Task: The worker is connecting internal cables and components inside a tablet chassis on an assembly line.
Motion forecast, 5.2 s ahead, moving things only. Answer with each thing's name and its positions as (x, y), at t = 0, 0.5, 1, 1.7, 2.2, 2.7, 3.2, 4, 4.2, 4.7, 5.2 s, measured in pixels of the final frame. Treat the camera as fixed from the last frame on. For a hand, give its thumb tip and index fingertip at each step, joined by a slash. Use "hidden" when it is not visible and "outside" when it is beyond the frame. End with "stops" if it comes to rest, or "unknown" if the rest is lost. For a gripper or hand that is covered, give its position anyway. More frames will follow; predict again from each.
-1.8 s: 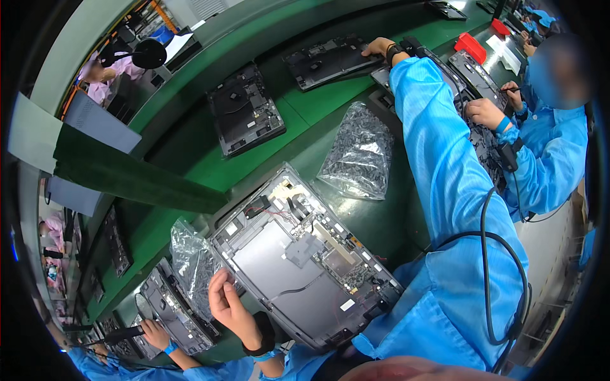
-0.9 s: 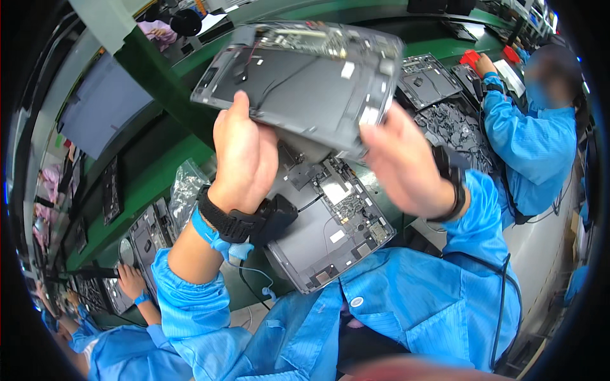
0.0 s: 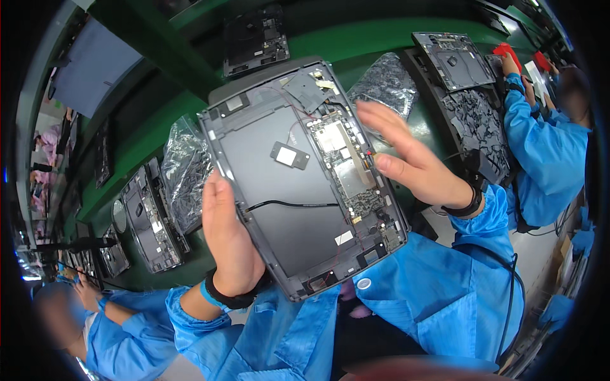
flat gray cover plate: (305, 92) (304, 87) (327, 152) stops
left hand: (220, 179)/(235, 159) (178, 181)/(179, 168) (223, 186)/(223, 176) (197, 217)/(187, 198) (176, 178)/(172, 167) (231, 142)/(228, 128) (239, 139)/(236, 127) (240, 139)/(235, 125) (238, 134)/(235, 122) (221, 120)/(226, 111) (239, 97)/(244, 85)
right hand: (378, 162)/(361, 109) (345, 101)/(319, 83) (390, 159)/(372, 137) (382, 142)/(383, 139) (383, 124)/(381, 118) (326, 60)/(320, 59) (322, 61)/(324, 61) (322, 77)/(314, 70) (323, 68)/(312, 53) (323, 59)/(323, 46) (286, 89)/(293, 81)

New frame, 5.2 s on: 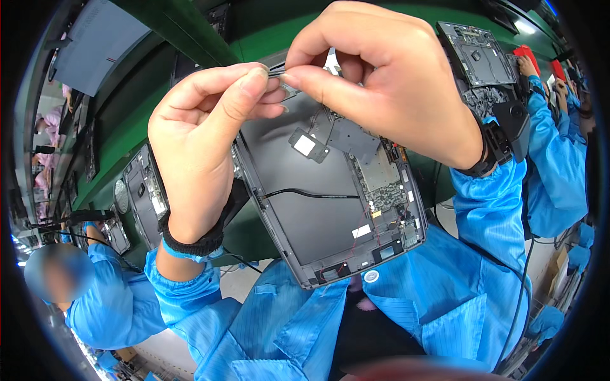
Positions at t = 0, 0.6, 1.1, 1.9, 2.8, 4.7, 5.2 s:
flat gray cover plate: (354, 139) (354, 139) (354, 139) (354, 139) (354, 140) (337, 58) (338, 70)
small dark button strip: (276, 70) (263, 67) (303, 40) (325, 59) hidden hidden hidden
left hand: (249, 82)/(256, 67) (251, 75)/(256, 31) (289, 46)/(303, 5) (314, 58)/(312, 52) (319, 156)/(343, 117) (299, 98)/(338, 67) (316, 88)/(338, 61)
right hand: (308, 75)/(317, 66) (291, 64)/(296, 53) (337, 42)/(345, 28) (340, 56)/(338, 51) (375, 146)/(370, 131) (381, 72)/(360, 63) (375, 93)/(381, 86)

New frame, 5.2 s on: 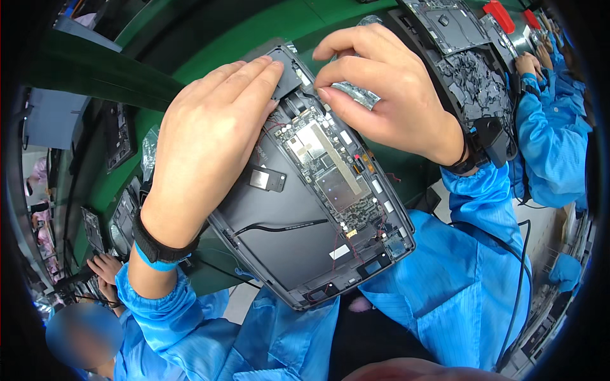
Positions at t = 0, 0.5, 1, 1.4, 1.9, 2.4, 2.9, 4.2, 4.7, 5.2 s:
gray tablet chassis: (297, 186) (297, 186) (297, 186) (297, 186) (297, 186) (277, 190) (271, 70) (193, 42) stops
gray tablet chassis: hidden hidden hidden hidden outside outside outside outside outside (257, 95)
left hand: (263, 102)/(278, 66) (261, 100)/(275, 68) (255, 110)/(281, 74) (219, 123)/(266, 62) (183, 214)/(137, 167) (240, 254)/(224, 214) (212, 244)/(191, 192) (208, 212)/(177, 184) (169, 94)/(199, 61) (127, 111)/(162, 91)
right hand: (329, 91)/(333, 83) (333, 102)/(320, 88) (341, 72)/(336, 60) (308, 129)/(300, 87) (342, 89)/(310, 60) (362, 189)/(344, 120) outside outside outside (502, 69)/(452, 27)

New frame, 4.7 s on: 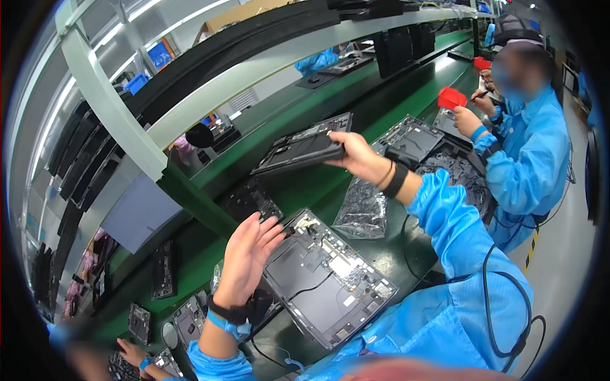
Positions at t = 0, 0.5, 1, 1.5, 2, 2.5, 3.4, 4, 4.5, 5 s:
gray tablet chassis: (303, 146) (286, 226) (307, 290) (314, 287) (319, 283) stops
left hand: (251, 225)/(259, 215) (225, 231)/(242, 226) (250, 311)/(254, 303) (247, 311)/(253, 307) (245, 305)/(244, 302) (262, 301)/(249, 292) (250, 287)/(243, 281) (254, 292)/(256, 286) (240, 289)/(241, 281) (225, 284)/(218, 273)
right hand: (327, 136)/(322, 137) (386, 171)/(358, 169) (357, 218)/(355, 212) (364, 218)/(360, 216) (366, 219)/(362, 216) (359, 199)/(354, 196) (358, 205)/(352, 204) (342, 205)/(336, 200) (290, 207)/(291, 205) (292, 216)/(293, 213)

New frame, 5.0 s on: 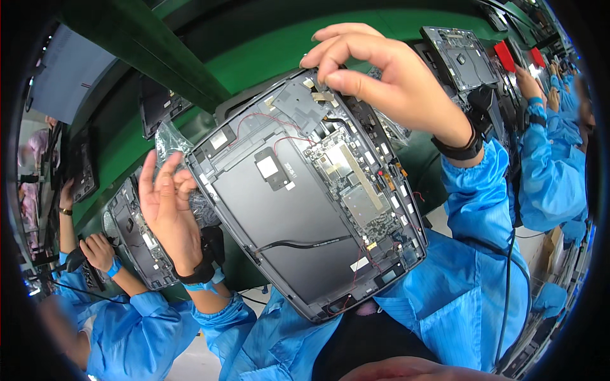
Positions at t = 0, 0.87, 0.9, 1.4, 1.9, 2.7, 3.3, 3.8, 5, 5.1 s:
small dark button strip: hidden hidden hidden (222, 185) (228, 183) (235, 143) (281, 83) (313, 65) (314, 81) (312, 78)
left hand: (171, 176)/(162, 152) (184, 175)/(163, 142) (185, 177)/(164, 143) (203, 178)/(193, 141) (207, 180)/(200, 144) (198, 157)/(197, 87) (268, 89)/(266, 34) (291, 67)/(302, 17) (306, 89)/(298, 86) (305, 87)/(299, 83)
right hand: (329, 82)/(329, 76) (354, 78)/(347, 68) (354, 78)/(345, 66) (347, 73)/(332, 56) (346, 89)/(334, 66) (261, 154)/(259, 144) (320, 77)/(333, 60) (346, 69)/(354, 57) (332, 80)/(324, 73) (329, 81)/(332, 74)

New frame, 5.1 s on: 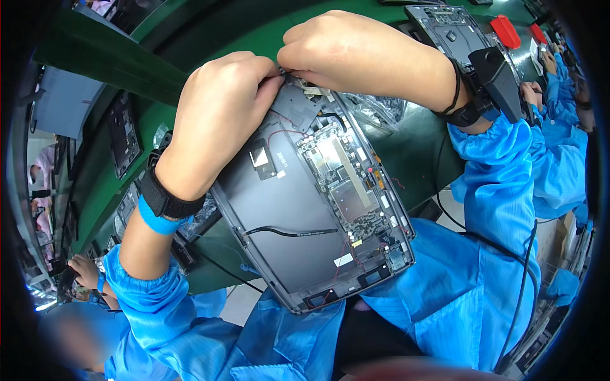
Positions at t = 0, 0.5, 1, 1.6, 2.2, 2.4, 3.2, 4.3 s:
gray tablet chassis: (310, 190) (310, 190) (310, 190) (310, 190) (310, 190) (310, 190) (310, 190) (297, 180)
flat gray cover plate: (295, 106) (295, 106) (284, 105) (301, 84) (304, 88) (305, 89) (308, 86) (321, 59)
left hand: (275, 80)/(270, 77) (279, 83)/(272, 78) (257, 93)/(261, 83) (272, 87)/(254, 93) (269, 96)/(261, 96) (268, 98)/(267, 92) (261, 100)/(264, 86) (239, 268)/(213, 211)
right hand: (300, 71)/(302, 64) (300, 74)/(301, 67) (326, 118)/(307, 105) (340, 118)/(337, 101) (344, 122)/(333, 104) (353, 118)/(321, 96) (310, 113)/(301, 67) (391, 219)/(383, 127)

